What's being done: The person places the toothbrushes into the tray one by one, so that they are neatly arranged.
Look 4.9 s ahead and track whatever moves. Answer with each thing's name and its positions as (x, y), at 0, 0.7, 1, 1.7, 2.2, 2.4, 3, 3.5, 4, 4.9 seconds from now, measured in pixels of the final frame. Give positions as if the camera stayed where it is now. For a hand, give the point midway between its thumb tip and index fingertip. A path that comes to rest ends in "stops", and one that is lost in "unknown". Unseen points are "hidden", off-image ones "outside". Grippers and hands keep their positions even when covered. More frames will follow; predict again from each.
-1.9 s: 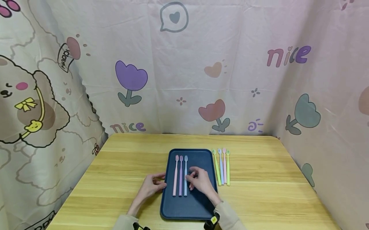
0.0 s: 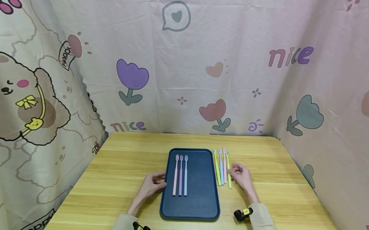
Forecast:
lime green toothbrush: (229, 170) (229, 170) (229, 171) (230, 170) (231, 169) (230, 167) (215, 169) (203, 172) (196, 175) (192, 177)
right hand: (227, 169) (226, 171) (226, 172) (228, 172) (228, 170) (226, 169) (211, 170) (199, 173) (191, 176) (187, 176)

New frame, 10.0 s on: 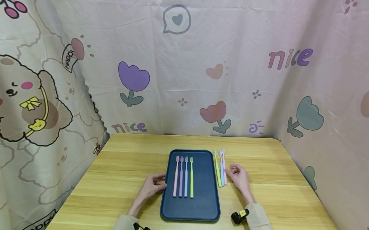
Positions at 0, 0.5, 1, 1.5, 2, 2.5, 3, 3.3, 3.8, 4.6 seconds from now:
pink toothbrush: (225, 167) (225, 168) (225, 168) (227, 171) (227, 171) (227, 171) (228, 171) (224, 171) (211, 174) (198, 177)
right hand: (225, 170) (225, 170) (224, 172) (224, 174) (224, 175) (225, 175) (225, 175) (221, 175) (207, 178) (194, 181)

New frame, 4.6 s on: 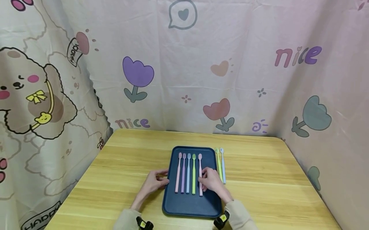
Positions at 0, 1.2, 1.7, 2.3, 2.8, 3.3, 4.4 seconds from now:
right hand: (196, 178) (196, 178) (195, 178) (195, 178) (195, 178) (195, 178) (214, 167)

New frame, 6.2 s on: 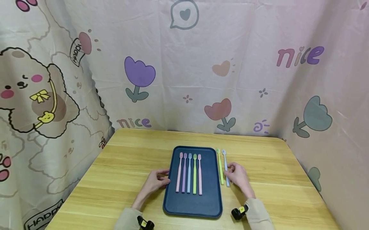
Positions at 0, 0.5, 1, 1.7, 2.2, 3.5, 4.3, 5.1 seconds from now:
light blue toothbrush: (226, 168) (227, 168) (226, 168) (212, 173) (207, 175) stops
right hand: (223, 171) (224, 171) (223, 173) (209, 177) (203, 178) (202, 179) (211, 171) (219, 171)

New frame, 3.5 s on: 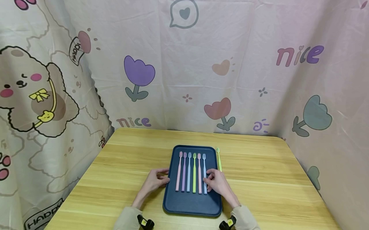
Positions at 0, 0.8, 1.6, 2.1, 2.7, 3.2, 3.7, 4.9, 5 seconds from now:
yellow-green toothbrush: (220, 164) (220, 164) (222, 168) (222, 169) (222, 169) (216, 171) (213, 174) (210, 175) (210, 175)
right hand: (201, 178) (210, 170) (219, 170) (219, 171) (219, 173) (214, 174) (210, 175) (207, 178) (207, 178)

